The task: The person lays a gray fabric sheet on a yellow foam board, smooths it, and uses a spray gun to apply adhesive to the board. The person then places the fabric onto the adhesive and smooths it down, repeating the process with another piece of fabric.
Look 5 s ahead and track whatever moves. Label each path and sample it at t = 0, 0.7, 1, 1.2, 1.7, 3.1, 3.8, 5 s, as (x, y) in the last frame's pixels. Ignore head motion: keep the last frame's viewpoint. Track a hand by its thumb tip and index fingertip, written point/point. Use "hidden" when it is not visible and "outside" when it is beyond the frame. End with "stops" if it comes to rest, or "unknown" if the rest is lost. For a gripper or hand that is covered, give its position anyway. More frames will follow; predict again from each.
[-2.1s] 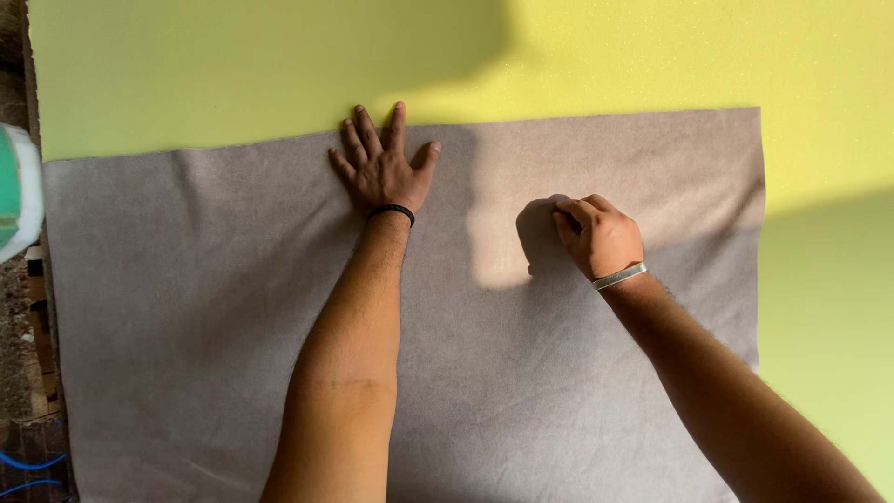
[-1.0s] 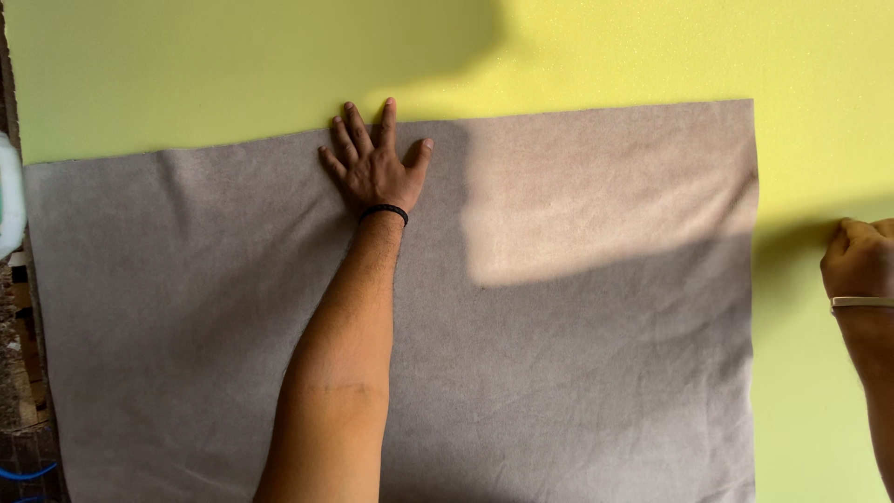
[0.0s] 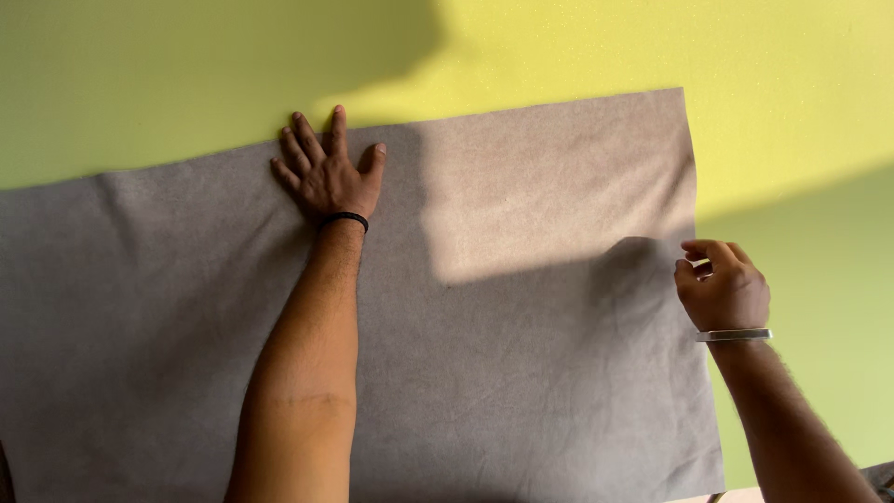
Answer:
left hand: (381, 147)/(335, 107) (379, 145)/(333, 105) (380, 148)/(334, 106) (381, 146)/(334, 104) (415, 275)/(384, 230) stops
right hand: (675, 262)/(682, 252) (504, 200)/(513, 197) (541, 173)/(535, 181) (569, 215)/(562, 226) (460, 292)/(461, 281) (745, 307)/(757, 305) (632, 338)/(641, 327) (454, 321)/(455, 302)

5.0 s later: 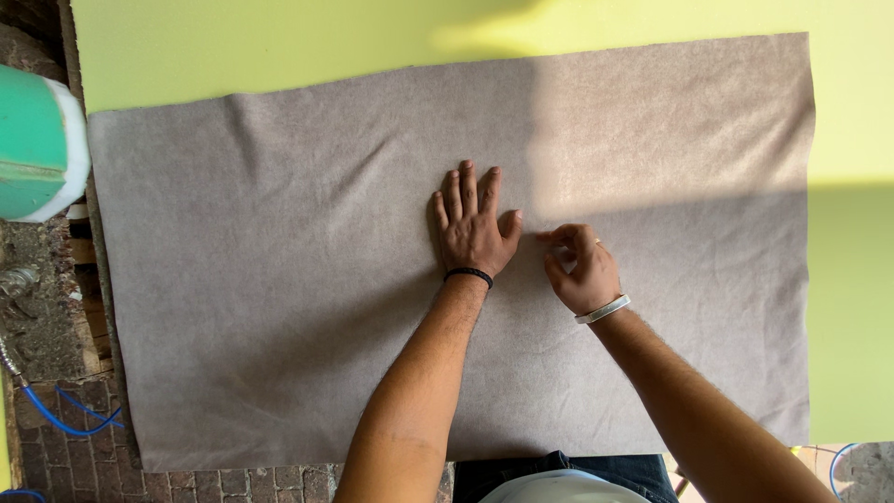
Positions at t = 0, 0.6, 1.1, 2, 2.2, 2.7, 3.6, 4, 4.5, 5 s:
left hand: (516, 213)/(491, 166) (516, 213)/(492, 166) (528, 197)/(518, 152) (555, 126)/(529, 70) (557, 132)/(533, 76) (546, 177)/(522, 119) (355, 271)/(326, 225) (252, 140)/(221, 98) (250, 195)/(225, 146) (133, 303)/(66, 304)
right hand: (555, 258)/(561, 237) (547, 267)/(572, 215) (530, 287)/(554, 223) (677, 167)/(718, 103) (720, 184)/(774, 131) (747, 435)/(808, 418) (377, 325)/(374, 271) (297, 153)/(302, 95) (300, 142)/(311, 81) (302, 132)/(311, 71)

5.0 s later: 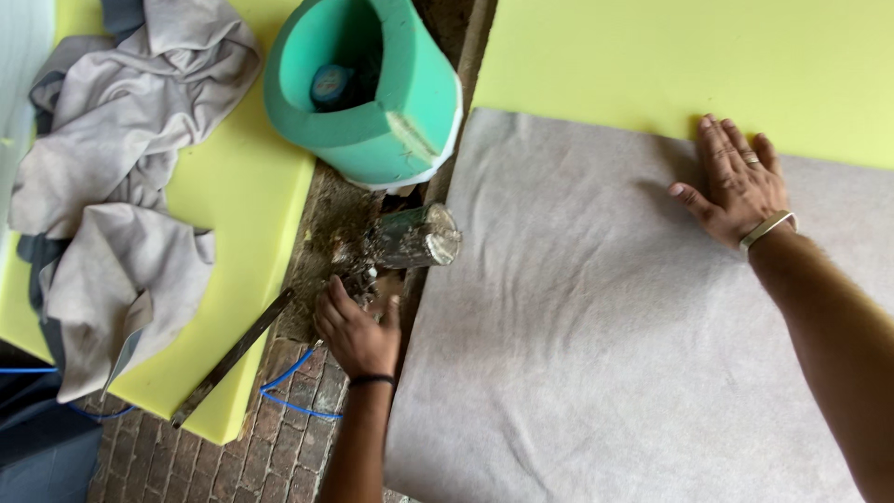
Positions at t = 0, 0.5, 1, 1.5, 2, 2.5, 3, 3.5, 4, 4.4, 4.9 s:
metal spray gun: (377, 251) (278, 226) (341, 228) (359, 231) (366, 239) (373, 261) (281, 243) (295, 188) (316, 182) (307, 198) (281, 203)
green foam container: (363, 91) (363, 91) (363, 91) (363, 91) (363, 91) (363, 91) (368, 68) (374, 65) (381, 63) (350, 75) (350, 75)
long flat metal blade: (233, 358) (233, 358) (233, 358) (233, 358) (233, 358) (233, 358) (233, 358) (233, 358) (233, 358) (233, 358) (254, 305)
left hand: (388, 295)/(336, 277) (296, 270)/(302, 268) (337, 269)/(345, 270) (364, 269)/(362, 279) (384, 274)/(380, 280) (385, 304)/(376, 311) (313, 287)/(308, 295) (322, 230)/(319, 242) (344, 227)/(337, 231) (334, 235)/(309, 221) (283, 298)/(272, 293)
right hand: (671, 186)/(704, 121) (669, 182)/(702, 116) (669, 180)/(701, 114) (660, 173)/(702, 102) (601, 252)/(636, 185) (565, 240)/(607, 158) (406, 145)/(381, 69) (411, 131)/(399, 76) (434, 134)/(429, 64) (419, 157)/(445, 77) (464, 321)/(484, 287)

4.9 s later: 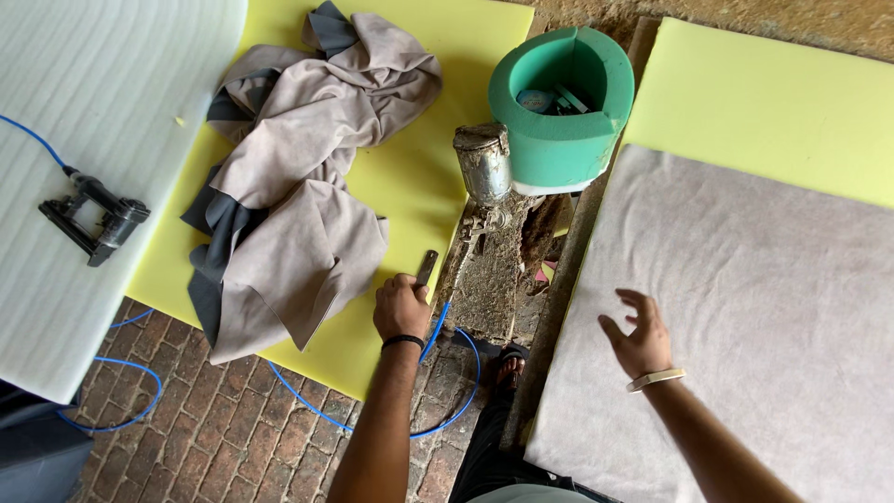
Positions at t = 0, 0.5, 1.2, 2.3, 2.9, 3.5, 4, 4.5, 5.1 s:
metal spray gun: (485, 198) (485, 198) (485, 198) (485, 198) (465, 189) (470, 222) (478, 206) (474, 216) (442, 221)
green foam container: (560, 109) (560, 109) (560, 109) (560, 109) (555, 95) (438, 61) (385, 125) stops
long flat metal blade: (416, 291) (537, 279) (760, 284) (699, 156) stops
left hand: (423, 291)/(411, 286) (520, 249)/(517, 244) (656, 212)/(638, 166) (641, 199)/(611, 154) (454, 214)/(442, 215) (462, 254)/(447, 251) (465, 235)/(449, 226) (471, 248)/(451, 239) (643, 206)/(611, 163)
right hand: (601, 319)/(619, 292) (554, 370)/(539, 349) (783, 361)/(775, 347) (714, 169)/(727, 121) (581, 133)/(610, 79) (496, 99)/(510, 51) (538, 123)/(543, 72) (779, 206)/(798, 180) (752, 180)/(751, 170)

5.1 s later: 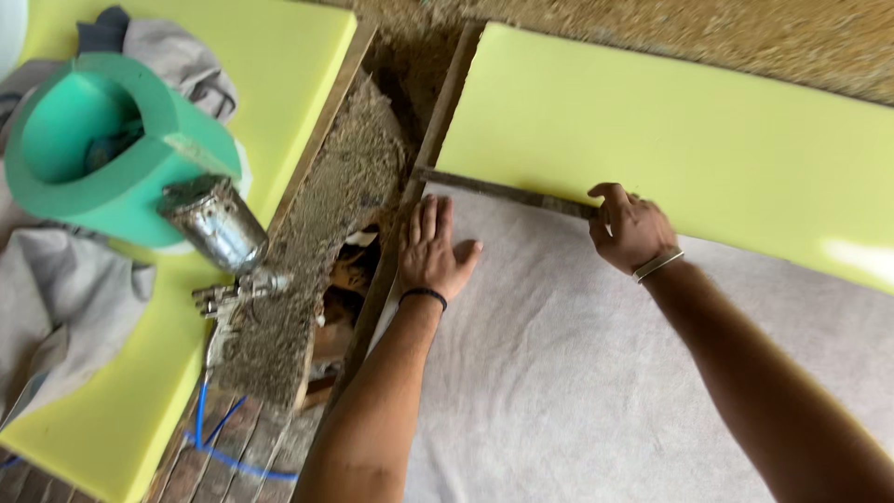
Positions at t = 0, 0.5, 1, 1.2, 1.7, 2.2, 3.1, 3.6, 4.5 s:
long flat metal blade: (520, 196) (510, 178) (521, 185) (533, 192) (570, 207) (684, 241) (812, 268) outside outside
left hand: (480, 244)/(444, 195) (460, 215)/(432, 174) (459, 215)/(430, 174) (458, 215)/(428, 174) (455, 212)/(428, 173) (474, 226)/(444, 185) (756, 330)/(727, 275) (740, 330)/(717, 276) outside
right hand: (595, 216)/(595, 204) (566, 193)/(568, 186) (575, 208)/(574, 197) (579, 212)/(579, 207) (647, 235)/(640, 224) (752, 262)/(741, 246) (849, 284)/(831, 271) outside outside

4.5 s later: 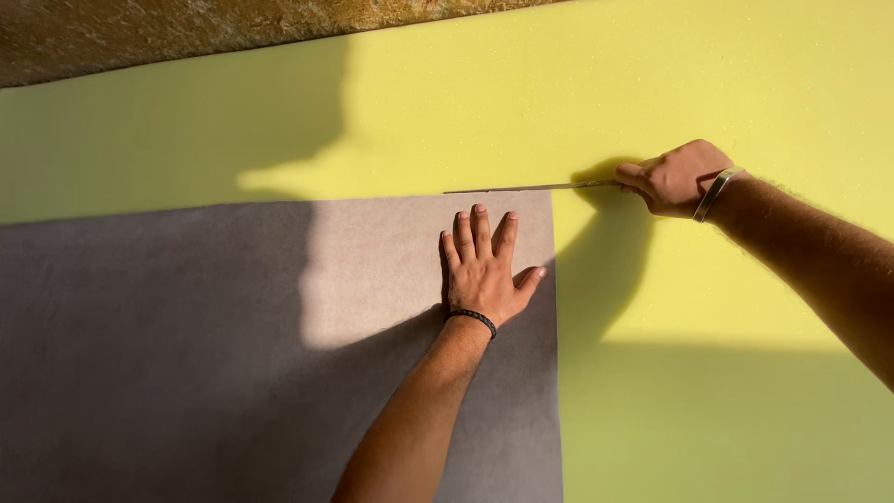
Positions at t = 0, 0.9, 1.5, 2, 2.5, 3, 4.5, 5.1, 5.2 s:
long flat metal blade: (548, 186) (576, 271) (561, 279) (559, 281) (563, 360) (569, 485) outside outside (502, 481)
large yellow foam sheet: (517, 147) (517, 147) (517, 147) (517, 147) (517, 147) (517, 147) (517, 147) (517, 147) (307, 212)
left hand: (541, 272)/(508, 213) (533, 267)/(512, 216) (536, 269)/(515, 217) (539, 270)/(515, 216) (537, 271)/(514, 217) (516, 335)/(508, 270) outside (81, 486)/(120, 484) outside/(94, 485)
right hand: (647, 185)/(638, 179) (581, 354)/(594, 309) (566, 364)/(576, 322) (565, 369)/(572, 325) (566, 443)/(570, 395) outside outside outside outside

